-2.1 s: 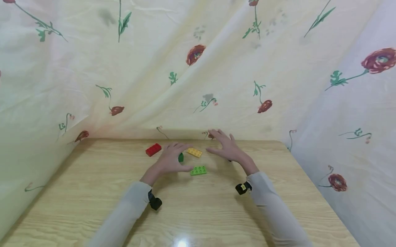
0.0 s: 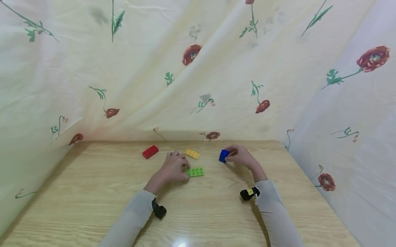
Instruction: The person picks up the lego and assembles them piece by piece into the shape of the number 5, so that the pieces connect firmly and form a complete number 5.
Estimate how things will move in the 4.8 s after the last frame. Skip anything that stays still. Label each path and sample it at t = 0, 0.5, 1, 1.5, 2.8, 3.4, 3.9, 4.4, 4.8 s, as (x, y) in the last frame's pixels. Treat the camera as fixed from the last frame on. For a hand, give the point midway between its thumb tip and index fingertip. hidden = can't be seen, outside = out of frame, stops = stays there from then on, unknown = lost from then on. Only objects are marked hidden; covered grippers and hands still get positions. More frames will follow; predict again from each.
blue square lego brick: (224, 156) (209, 157) (200, 164) (199, 166) stops
right hand: (231, 154) (217, 155) (207, 162) (206, 164) stops

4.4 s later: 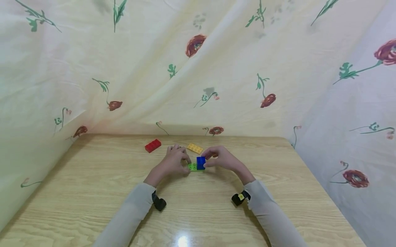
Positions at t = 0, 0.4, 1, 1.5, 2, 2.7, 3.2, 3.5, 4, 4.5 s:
left hand: (197, 169) (197, 169) (197, 169) (197, 168) (197, 169) (197, 168) (192, 158) (175, 142) (159, 140) (159, 145)

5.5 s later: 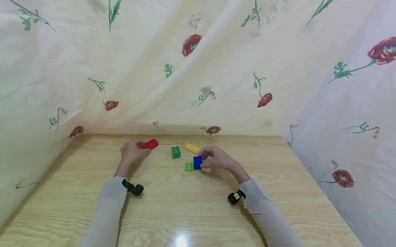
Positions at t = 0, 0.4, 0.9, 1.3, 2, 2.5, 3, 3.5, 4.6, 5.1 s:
red long lego brick: (150, 144) (160, 136) (181, 140) (192, 148) (195, 154) (195, 156) stops
left hand: (155, 147) (163, 138) (185, 142) (195, 148) (199, 155) (200, 156) stops

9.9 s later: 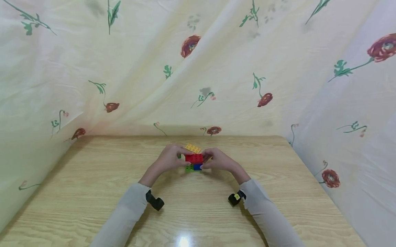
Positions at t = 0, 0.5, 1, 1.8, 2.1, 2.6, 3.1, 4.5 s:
left hand: (199, 159) (199, 159) (199, 159) (199, 159) (199, 160) (199, 160) (195, 154) (182, 153)

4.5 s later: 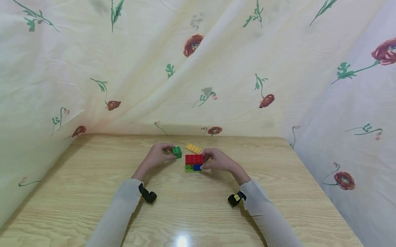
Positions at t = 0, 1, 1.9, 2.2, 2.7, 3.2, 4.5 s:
dark green square lego brick: (177, 152) (175, 150) (186, 148) (188, 150) (190, 151) stops
left hand: (183, 153) (181, 150) (192, 148) (193, 150) (195, 151) stops

